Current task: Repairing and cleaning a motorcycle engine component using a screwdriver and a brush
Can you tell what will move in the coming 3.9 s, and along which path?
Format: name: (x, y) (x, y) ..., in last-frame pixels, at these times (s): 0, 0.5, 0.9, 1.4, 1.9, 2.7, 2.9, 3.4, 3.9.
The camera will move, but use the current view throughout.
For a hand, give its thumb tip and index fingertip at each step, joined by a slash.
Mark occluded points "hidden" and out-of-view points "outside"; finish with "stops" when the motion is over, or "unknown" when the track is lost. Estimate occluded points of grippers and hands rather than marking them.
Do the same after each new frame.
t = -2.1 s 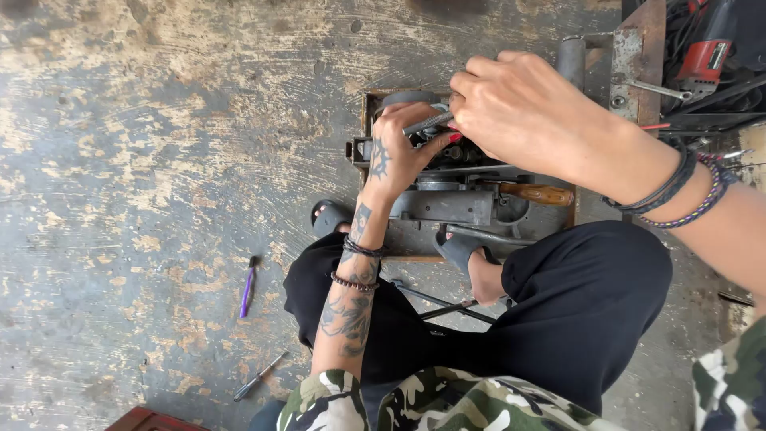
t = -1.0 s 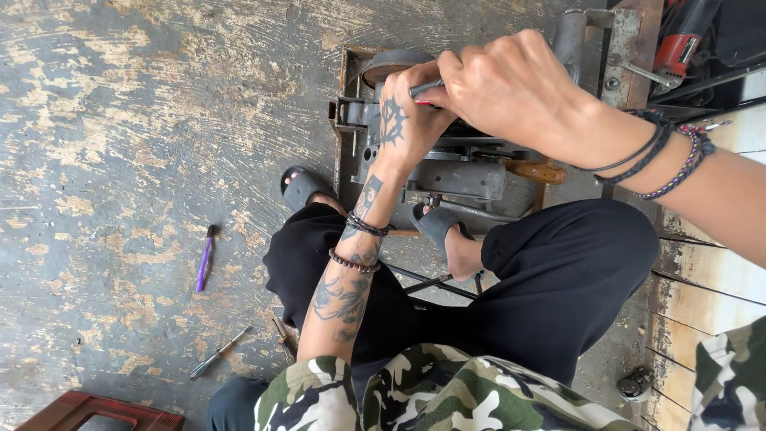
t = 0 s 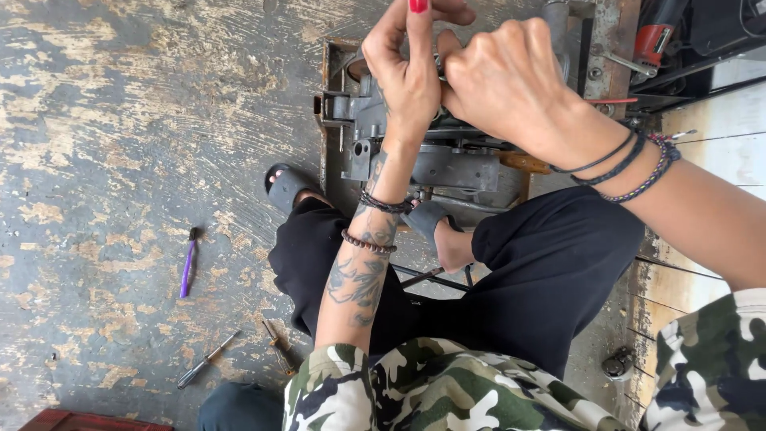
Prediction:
metal T-handle socket wrench: (443, 79) (439, 65) (436, 53) (464, 55) (484, 67) (474, 69) (475, 75) (471, 81) hidden
left hand: (413, 2)/(461, 16) outside/(391, 20) outside outside outside outside outside outside outside
right hand: (454, 62)/(475, 64) (466, 46)/(462, 63) (444, 59)/(457, 37) outside/(433, 21) (419, 45)/(461, 113) (400, 53)/(440, 73) (415, 59)/(441, 71) (438, 62)/(437, 66) (440, 27)/(435, 28)

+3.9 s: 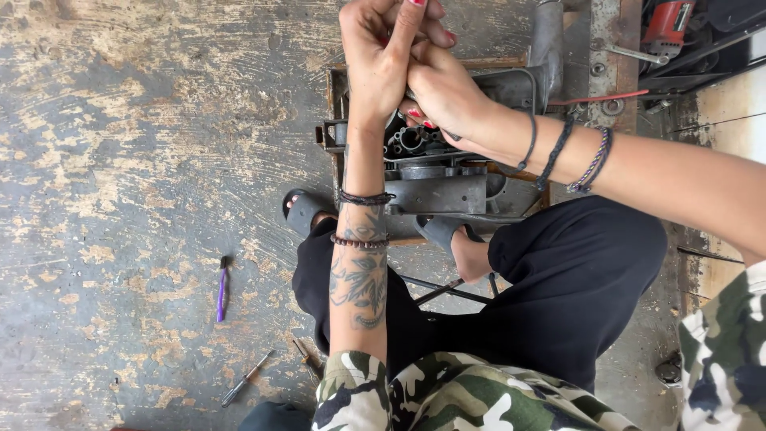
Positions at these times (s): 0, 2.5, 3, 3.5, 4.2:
left hand: outside/(442, 20) (402, 80)/(410, 57) (384, 68)/(399, 81) (446, 87)/(447, 46) (480, 94)/(458, 85)
right hand: (400, 70)/(394, 72) (464, 117)/(449, 120) (417, 82)/(405, 85) (378, 65)/(369, 65) (583, 29)/(552, 15)

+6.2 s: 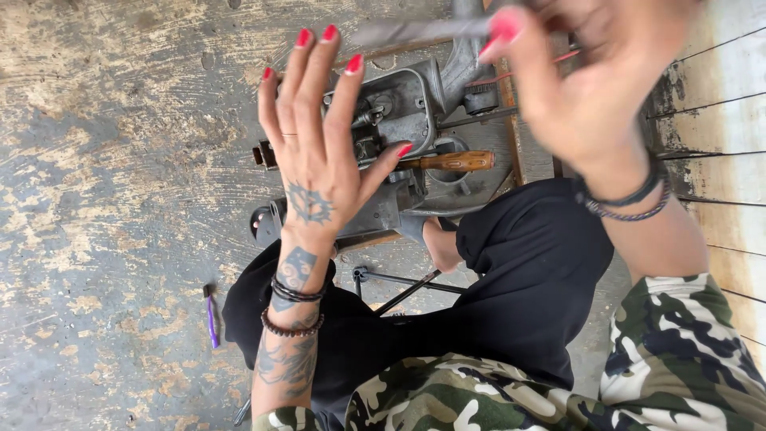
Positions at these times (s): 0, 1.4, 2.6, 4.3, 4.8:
metal T-handle socket wrench: (431, 30) (235, 294) (244, 296) hidden hidden
red toothbrush: (500, 77) (512, 55) (637, 40) hidden (407, 109)
left hand: (404, 134)/(349, 64) (252, 355)/(253, 355) (281, 307)/(280, 298) (340, 111)/(348, 104) (298, 175)/(320, 170)
right hand: (469, 32)/(492, 19) (530, 56)/(532, 53) (627, 92)/(638, 70) unknown

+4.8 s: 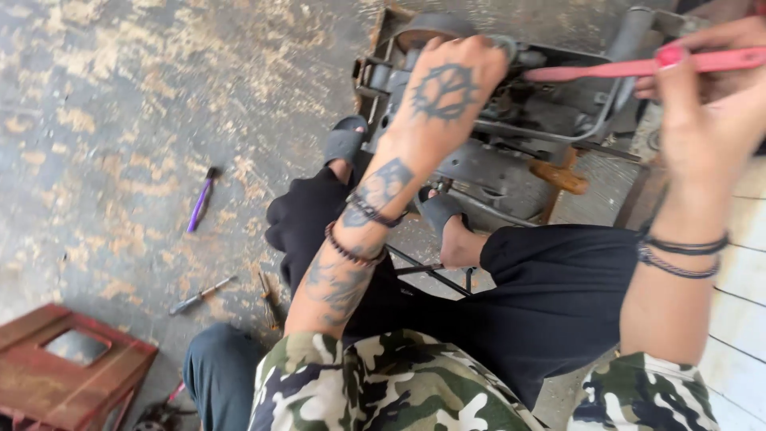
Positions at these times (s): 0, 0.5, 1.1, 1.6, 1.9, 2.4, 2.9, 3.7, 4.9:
red toothbrush: (640, 67) (594, 96) (576, 115) (617, 109) (612, 120) (608, 90) (568, 104) (583, 80) (554, 96)
left hand: (453, 83)/(484, 88) (486, 100)/(477, 81) (484, 112)/(475, 67) (487, 107)/(477, 63) (480, 108)/(471, 66) (476, 109)/(472, 68) (474, 106)/(474, 68) (480, 110)/(475, 68) (462, 120)/(460, 77)
right hand: (667, 41)/(686, 43) (601, 92)/(609, 91) (558, 122)/(574, 115) (616, 122)/(605, 112) (614, 132)/(603, 119) (619, 87)/(602, 100) (574, 103)/(565, 105) (568, 57)/(560, 85) (530, 72)/(549, 102)

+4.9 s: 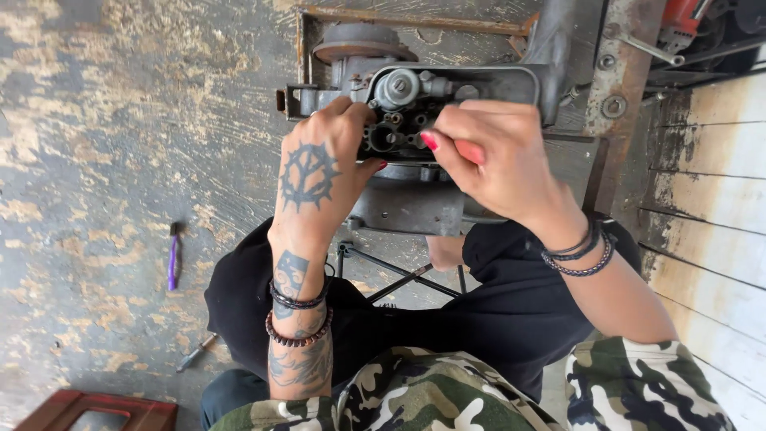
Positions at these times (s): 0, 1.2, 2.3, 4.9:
red toothbrush: (461, 146) (491, 118) outside (653, 60)
left hand: (383, 167)/(367, 127) (376, 169)/(376, 122) (409, 122)/(387, 126) (378, 129)/(394, 125)
right hand: (428, 126)/(459, 152) (476, 115)/(477, 149) outside/(717, 31) (499, 206)/(514, 166)

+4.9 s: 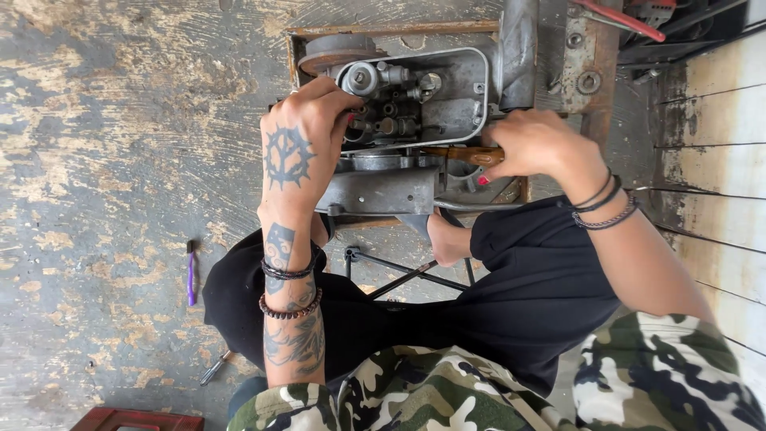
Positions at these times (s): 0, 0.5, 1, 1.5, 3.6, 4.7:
large screwdriver with amber wooden handle: (469, 154) (615, 161) (217, 38) outside (137, 98) (220, 108)
left hand: (345, 111)/(360, 105) (302, 119)/(322, 117) (343, 103)/(339, 69) (322, 70)/(322, 69) (324, 106)/(298, 112) (234, 85)/(237, 57)
right hand: (483, 182)/(496, 143) (645, 176)/(641, 137) (290, 27)/outside (237, 6)/outside (178, 126)/(132, 27) (112, 163)/(64, 95)

